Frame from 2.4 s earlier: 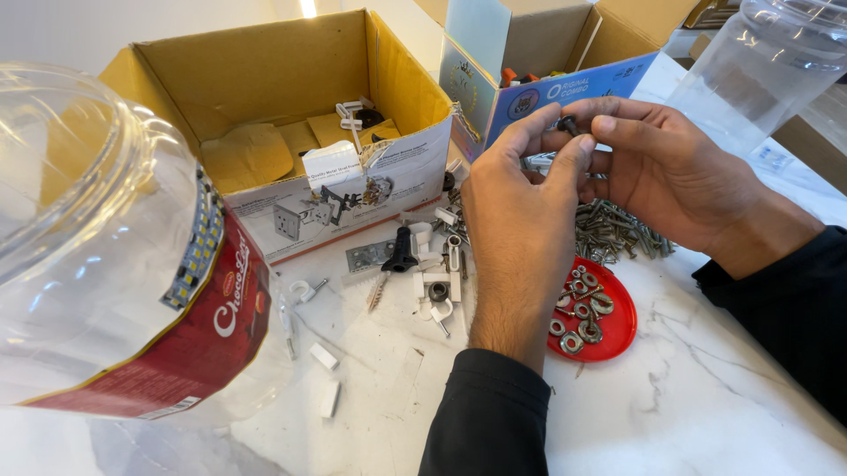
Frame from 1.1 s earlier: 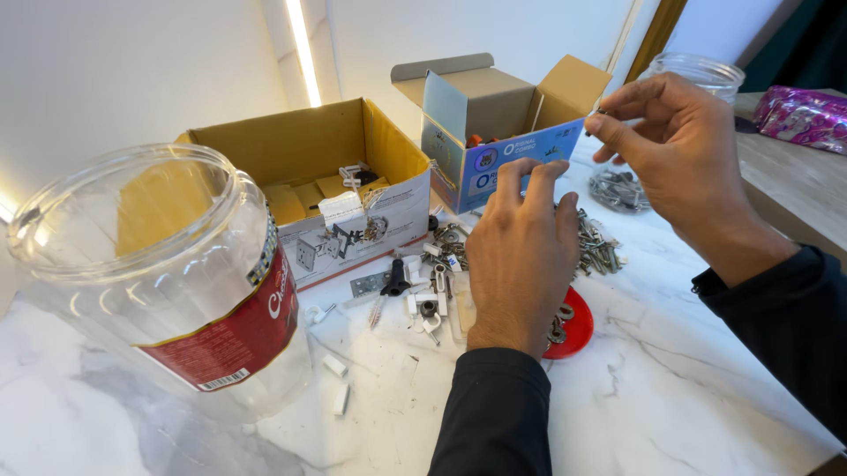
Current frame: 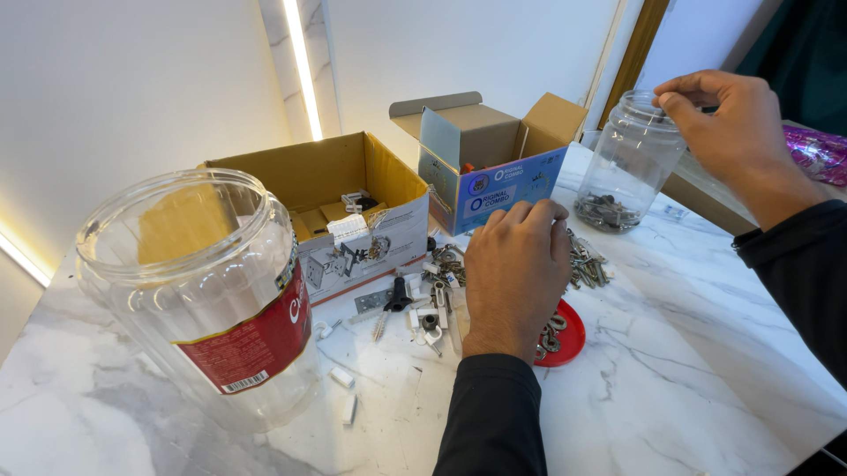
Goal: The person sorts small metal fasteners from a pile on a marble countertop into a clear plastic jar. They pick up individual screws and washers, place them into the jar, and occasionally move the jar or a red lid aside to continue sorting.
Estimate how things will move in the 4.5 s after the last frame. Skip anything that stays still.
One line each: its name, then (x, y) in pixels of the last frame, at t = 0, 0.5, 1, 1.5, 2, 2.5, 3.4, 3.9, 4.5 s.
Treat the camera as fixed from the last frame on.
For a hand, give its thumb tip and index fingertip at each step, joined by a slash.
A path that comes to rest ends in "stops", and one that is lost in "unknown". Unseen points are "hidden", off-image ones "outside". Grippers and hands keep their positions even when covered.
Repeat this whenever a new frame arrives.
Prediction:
small silver screw: hidden hidden hidden hidden hidden (460, 241) (472, 212) (520, 210) (573, 208)
left hand: (560, 222)/(557, 218) (475, 247)/(477, 237) (462, 269)/(461, 267) (450, 257)/(453, 245) (439, 263)/(445, 241) (443, 254)/(449, 237) (474, 237)/(464, 223) (505, 238)/(489, 212) (643, 361)/(581, 261)
right hand: (667, 100)/(662, 94) (579, 137)/(573, 128) (473, 272)/(455, 251) (466, 273)/(450, 254) (453, 274)/(450, 261) (464, 234)/(461, 231) (482, 214)/(475, 208) (509, 214)/(507, 206) (580, 223)/(578, 215)

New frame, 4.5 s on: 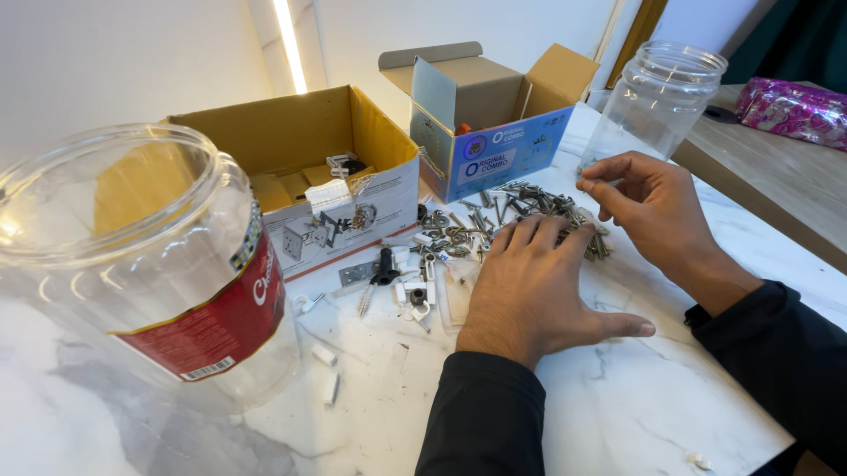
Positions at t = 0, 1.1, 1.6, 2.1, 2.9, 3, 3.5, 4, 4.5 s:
small silver screw: (580, 172) (590, 214) hidden hidden hidden hidden (665, 193) (601, 237) (577, 238)
left hand: (644, 338)/(584, 230) (553, 219)/(557, 196) (532, 263)/(546, 230) (539, 268)/(547, 250) (493, 256)/(498, 240) (497, 258)/(501, 240) (551, 258)/(557, 244) (538, 265)/(546, 245) (532, 263)/(539, 247)
right hand: (586, 189)/(584, 180) (605, 228)/(594, 206) (590, 287)/(583, 259) (580, 302)/(572, 285) (573, 304)/(563, 285) (575, 297)/(566, 278) (673, 194)/(670, 175) (618, 231)/(614, 221) (592, 246)/(584, 236)

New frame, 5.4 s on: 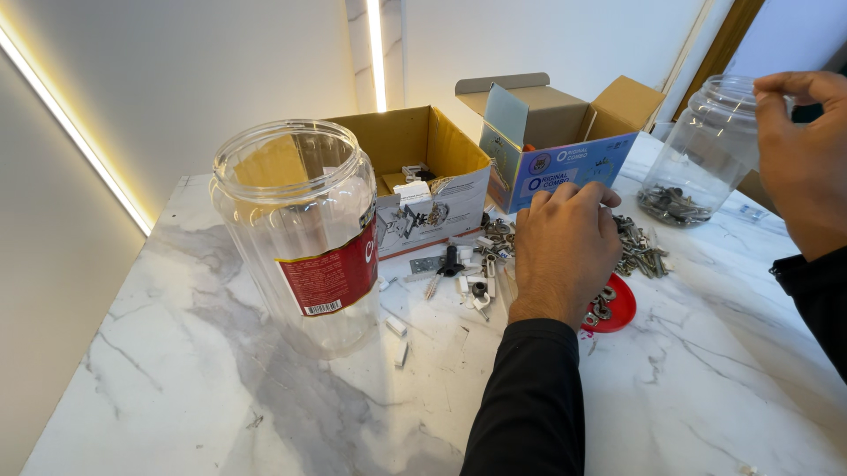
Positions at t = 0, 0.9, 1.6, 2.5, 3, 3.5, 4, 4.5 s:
small dark metal fastener: hidden hidden (600, 194) (788, 73) (779, 68) hidden hidden hidden
left hand: (603, 211)/(609, 206) (590, 240)/(587, 234) (595, 191)/(592, 190) (618, 184)/(610, 183) (615, 195)/(604, 198) (612, 200)/(601, 202) (572, 214)/(566, 215) (544, 223)/(548, 218)
right hand: (770, 101)/(768, 98) (607, 231)/(594, 214) (601, 208)/(593, 189) (780, 103)/(777, 99) (750, 115)/(765, 83) (732, 123)/(752, 103) (611, 159)/(615, 151) (598, 189)/(583, 175)

